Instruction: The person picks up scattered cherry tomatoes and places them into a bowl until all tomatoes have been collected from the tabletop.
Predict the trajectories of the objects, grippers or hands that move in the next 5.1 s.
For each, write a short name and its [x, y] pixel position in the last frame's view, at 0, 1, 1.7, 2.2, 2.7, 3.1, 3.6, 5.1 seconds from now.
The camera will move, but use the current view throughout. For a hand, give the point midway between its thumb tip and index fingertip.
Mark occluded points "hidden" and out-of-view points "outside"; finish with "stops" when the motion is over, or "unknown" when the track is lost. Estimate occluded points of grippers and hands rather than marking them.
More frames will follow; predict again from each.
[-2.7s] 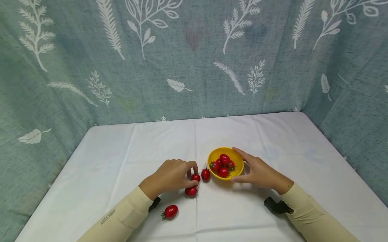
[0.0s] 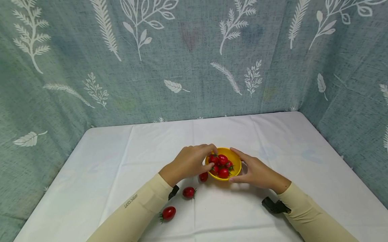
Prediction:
red cherry tomato: [204, 176] [204, 176] [204, 176] [204, 174] [202, 174] [201, 174] [199, 170] [218, 163]
left hand: [207, 160] [203, 162] [196, 173] [198, 175] [196, 175] [195, 175] [192, 171] [211, 163]

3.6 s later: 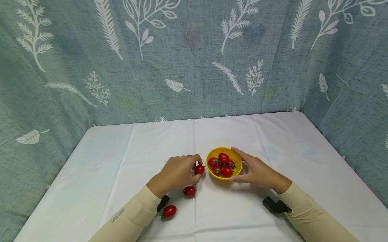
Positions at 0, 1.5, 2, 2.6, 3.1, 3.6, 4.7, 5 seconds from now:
red cherry tomato: [199, 169] [219, 162] [222, 163] stops
left hand: [193, 171] [212, 162] [216, 163] [216, 164] [203, 166] [188, 178] [183, 192] [184, 190]

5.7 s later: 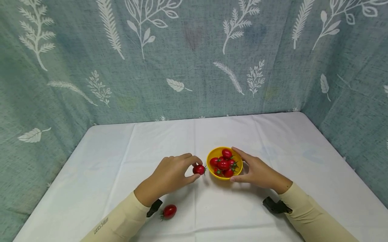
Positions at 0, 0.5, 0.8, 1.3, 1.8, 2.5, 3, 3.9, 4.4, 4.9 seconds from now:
red cherry tomato: [199, 169] [211, 157] [214, 158] [214, 163] stops
red cherry tomato: [170, 211] [170, 211] [170, 211] [170, 211] [170, 211] [170, 211] [169, 211] [173, 199] [201, 172] [214, 154]
left hand: [193, 171] [205, 157] [208, 159] [209, 164] [201, 164] [172, 188] [165, 213] [169, 201] [196, 173] [209, 155]

